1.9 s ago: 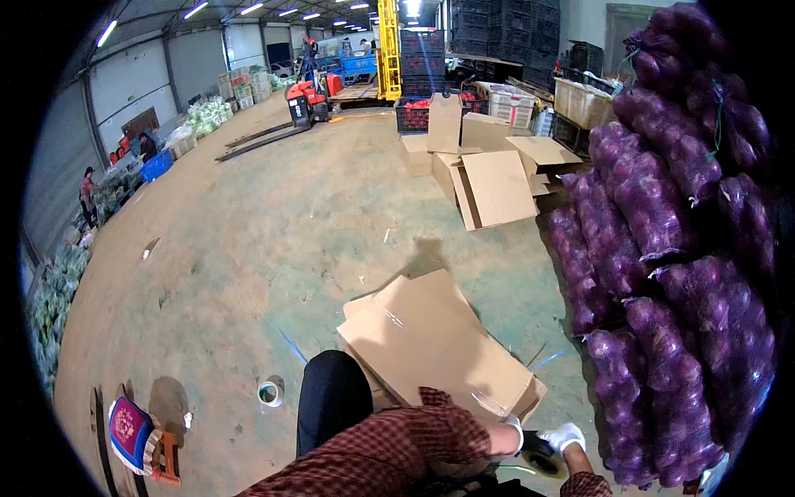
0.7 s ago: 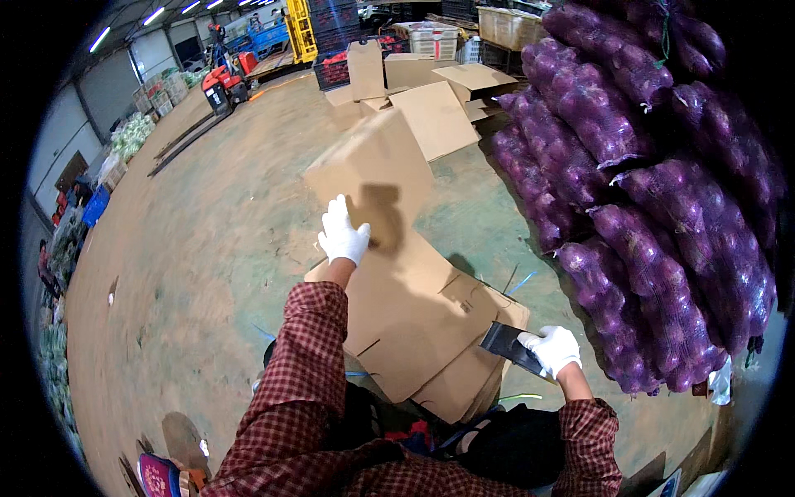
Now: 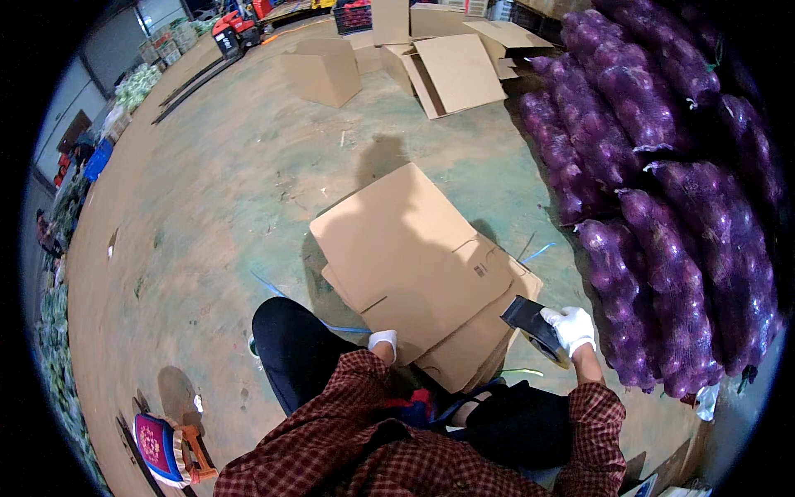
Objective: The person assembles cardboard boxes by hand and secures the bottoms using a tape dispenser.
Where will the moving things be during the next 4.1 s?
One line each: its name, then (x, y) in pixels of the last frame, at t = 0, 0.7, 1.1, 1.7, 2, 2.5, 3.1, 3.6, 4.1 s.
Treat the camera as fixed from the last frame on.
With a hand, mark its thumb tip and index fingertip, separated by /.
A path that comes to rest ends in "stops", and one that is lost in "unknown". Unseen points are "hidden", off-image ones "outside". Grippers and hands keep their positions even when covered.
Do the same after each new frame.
brown cardboard box: (407, 258) (421, 252) (442, 241) (401, 283) (396, 300) (372, 267) (370, 288) (397, 236) (381, 225)
black tape dispenser with clear tape: (535, 327) (463, 342) hidden hidden hidden hidden (453, 335) stops
left hand: (393, 331)/(383, 333) (446, 292)/(464, 295) (526, 313)/(560, 272) (468, 261)/(445, 227) (453, 244)/(431, 213) (343, 180)/(343, 178) (389, 168)/(393, 149) (318, 236)/(306, 225) (339, 226)/(334, 222)
right hand: (544, 313)/(556, 324) (467, 309)/(476, 297) (487, 271)/(486, 259) (460, 214)/(469, 213) (460, 217)/(466, 217) (480, 315)/(499, 269) (530, 220)/(548, 220) (549, 241)/(561, 236) (476, 254)/(489, 247)

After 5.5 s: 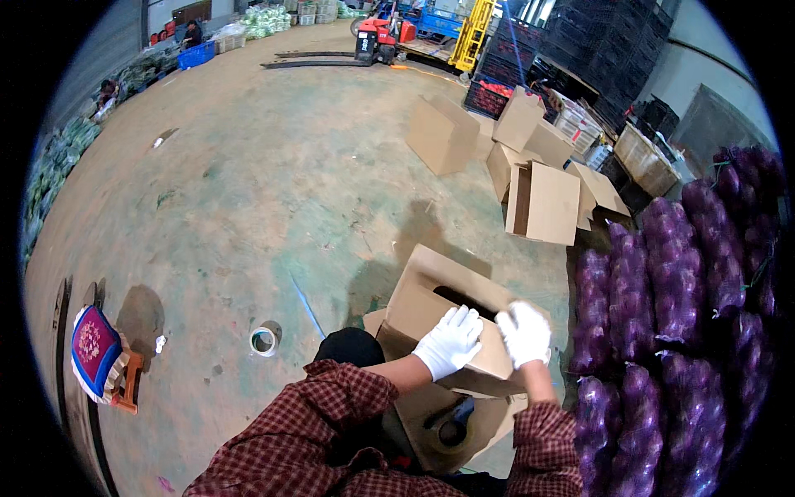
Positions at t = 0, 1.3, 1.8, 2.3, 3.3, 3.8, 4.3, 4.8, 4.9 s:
brown cardboard box: (453, 313) (480, 330) (487, 336) (495, 338) (484, 346) (474, 353) (462, 359) stops
black tape dispenser with clear tape: (451, 422) (451, 422) (451, 422) (471, 422) (508, 419) (536, 342) (528, 340) stops
left hand: (480, 346)/(475, 335) (463, 322)/(475, 293) (470, 328)/(470, 296) (463, 353)/(466, 312) (471, 367)/(473, 321) (478, 368)/(475, 321) (497, 288)/(503, 298) (516, 292)/(523, 297) (515, 296)/(520, 301)
right hand: (503, 317)/(517, 305) (532, 335)/(548, 330) (452, 361)/(496, 379) (475, 363)/(513, 380) (517, 413)/(513, 412) (573, 338)/(561, 332) (561, 332)/(551, 333) stops

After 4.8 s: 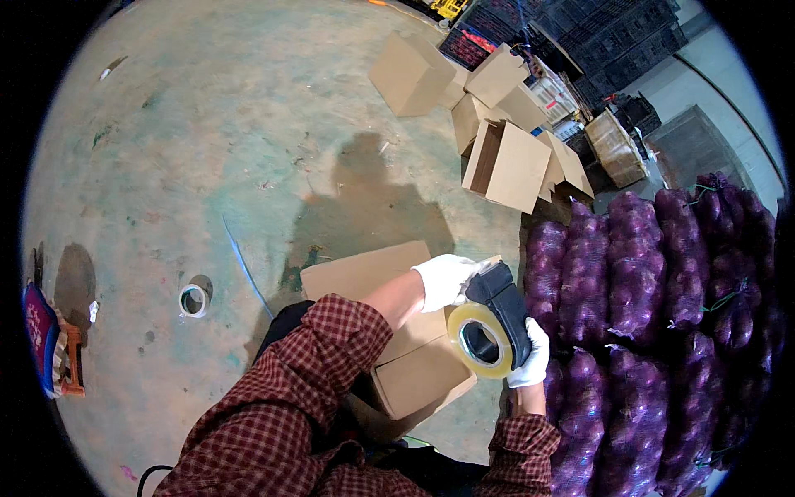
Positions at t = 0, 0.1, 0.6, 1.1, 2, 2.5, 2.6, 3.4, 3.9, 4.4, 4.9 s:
brown cardboard box: (420, 354) (420, 354) (420, 354) (420, 354) (419, 340) (417, 339) (417, 339) (436, 318) (430, 315) (439, 313) (432, 323)
black tape dispenser with clear tape: (489, 323) (487, 324) (485, 321) (488, 330) (483, 325) (483, 324) (481, 324) (491, 380) (493, 460) (438, 397) (467, 403)
left hand: (483, 271)/(488, 276) (480, 275)/(484, 280) (463, 266)/(468, 265) (430, 245)/(418, 247) (401, 281)/(393, 276) (423, 271)/(408, 276) (436, 268)/(428, 274) (427, 383)/(431, 328) (429, 388)/(422, 324) (418, 382)/(421, 322) (381, 398)/(409, 345)
right hand: (528, 323)/(516, 315) (528, 324)/(516, 316) (524, 334)/(511, 322) (525, 334)/(511, 328) (520, 326)/(507, 315) (525, 326)/(512, 319) (520, 321)/(507, 314) (520, 375)/(506, 369) (515, 463)/(506, 461) (457, 390)/(453, 400) (487, 390)/(477, 399)

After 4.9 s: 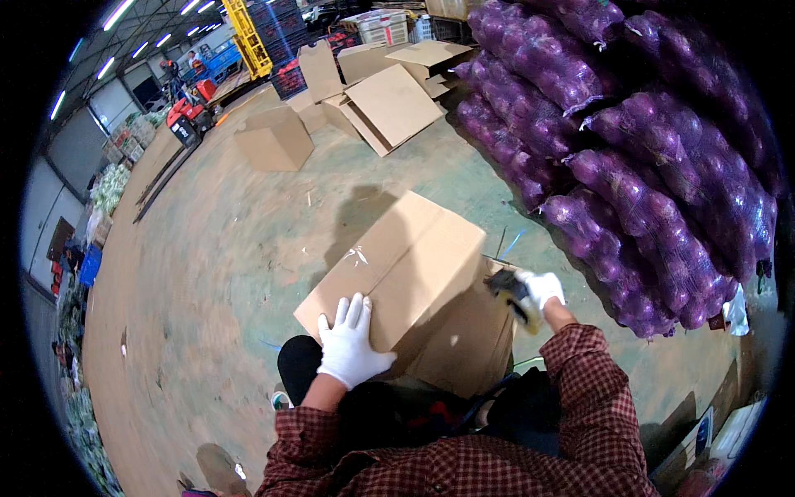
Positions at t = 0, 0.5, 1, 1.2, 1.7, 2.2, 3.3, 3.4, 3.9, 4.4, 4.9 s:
brown cardboard box: (391, 273) (405, 299) (433, 268) (419, 276) (419, 276) (419, 276) (419, 276) (419, 276) (428, 278) (442, 279) (394, 288)
black tape dispenser with clear tape: (514, 298) (526, 305) (591, 307) (574, 321) (525, 325) (470, 304) (471, 262) (472, 263) (479, 257) (480, 256) (464, 260)
left hand: (387, 360)/(365, 306) (315, 310)/(301, 292) (347, 245)/(344, 229) (403, 256)/(406, 244) (446, 277)/(476, 296) (408, 274)/(417, 274) (355, 276)/(351, 277) (364, 281)/(360, 281) (370, 277)/(371, 281) (378, 283)/(378, 285) (413, 289)/(386, 241)
right hand: (513, 274)/(521, 286) (540, 273)/(535, 281) (632, 290)/(606, 285) (626, 302)/(591, 292) (572, 315)/(550, 317) (510, 298)/(501, 296) (476, 230)/(491, 243) (476, 230)/(491, 243) (477, 225)/(490, 236) (480, 217)/(485, 229) (462, 226)/(473, 238)

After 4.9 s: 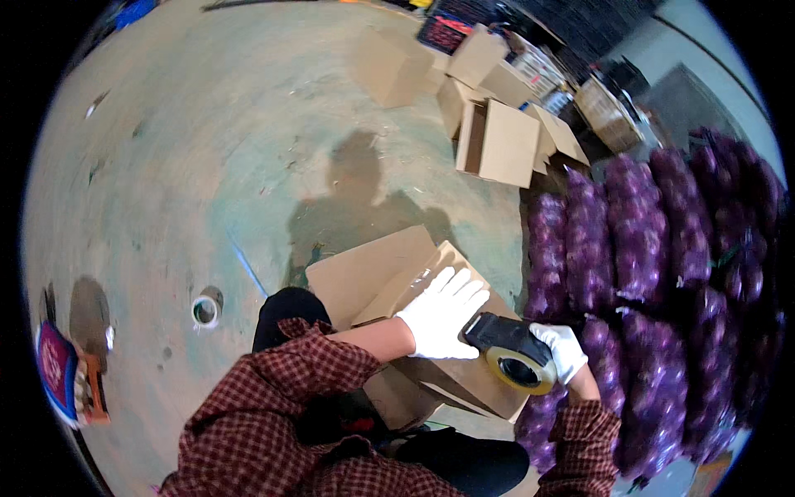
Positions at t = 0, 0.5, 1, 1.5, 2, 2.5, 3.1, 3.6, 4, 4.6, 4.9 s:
brown cardboard box: (447, 329) (480, 331) (506, 344) (521, 358) (468, 328) (426, 299) (451, 311) (425, 352) stops
black tape dispenser with clear tape: (512, 350) (549, 390) (558, 421) (523, 397) (492, 425) (462, 366) hidden hidden hidden hidden hidden
left hand: (470, 348)/(478, 291) (451, 357)/(464, 302) (442, 359)/(461, 303) (480, 400)/(511, 373) (501, 409)/(498, 401) (474, 375)/(470, 366) (408, 224)/(381, 204) (445, 247)/(444, 207) (507, 300)/(509, 273) (487, 294)/(484, 258) (497, 330)/(521, 301)
right hand: (534, 329)/(530, 341) (568, 388)/(566, 392) (569, 419)/(569, 420) (535, 385)/(536, 389) (505, 395)/(506, 397) (464, 369)/(475, 368) (510, 330)/(513, 319) (521, 339)/(540, 333) (452, 355)/(457, 353) (461, 366)/(463, 358) (422, 394)/(422, 387)

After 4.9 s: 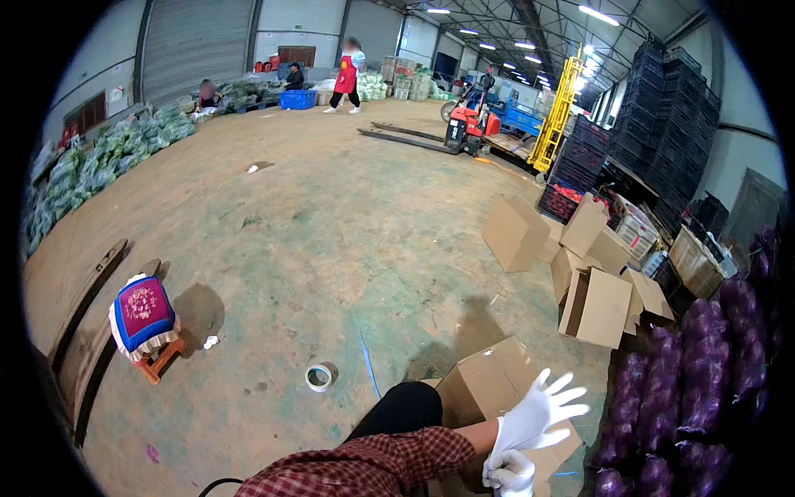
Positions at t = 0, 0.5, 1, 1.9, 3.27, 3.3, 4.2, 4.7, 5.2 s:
brown cardboard box: (499, 398) (499, 398) (528, 406) (582, 244) stops
brown cardboard box: (466, 485) (466, 485) (466, 485) (482, 440) (493, 423) (497, 422) (520, 379) (559, 411) (520, 407)
left hand: (562, 430)/(583, 407) (494, 362)/(490, 328) (477, 367)/(472, 358) (437, 447)/(423, 440) (458, 441)/(450, 443) (461, 439)/(453, 442) (530, 403)/(522, 384) (532, 431)/(548, 416) (491, 348)/(491, 330)
right hand: (491, 472)/(494, 465) (572, 470)/(579, 467) (527, 478)/(531, 477) (498, 492)/(506, 495) (502, 491)/outside (502, 491)/outside (546, 434)/(558, 430) (579, 445)/(590, 430) (565, 453)/(570, 439)

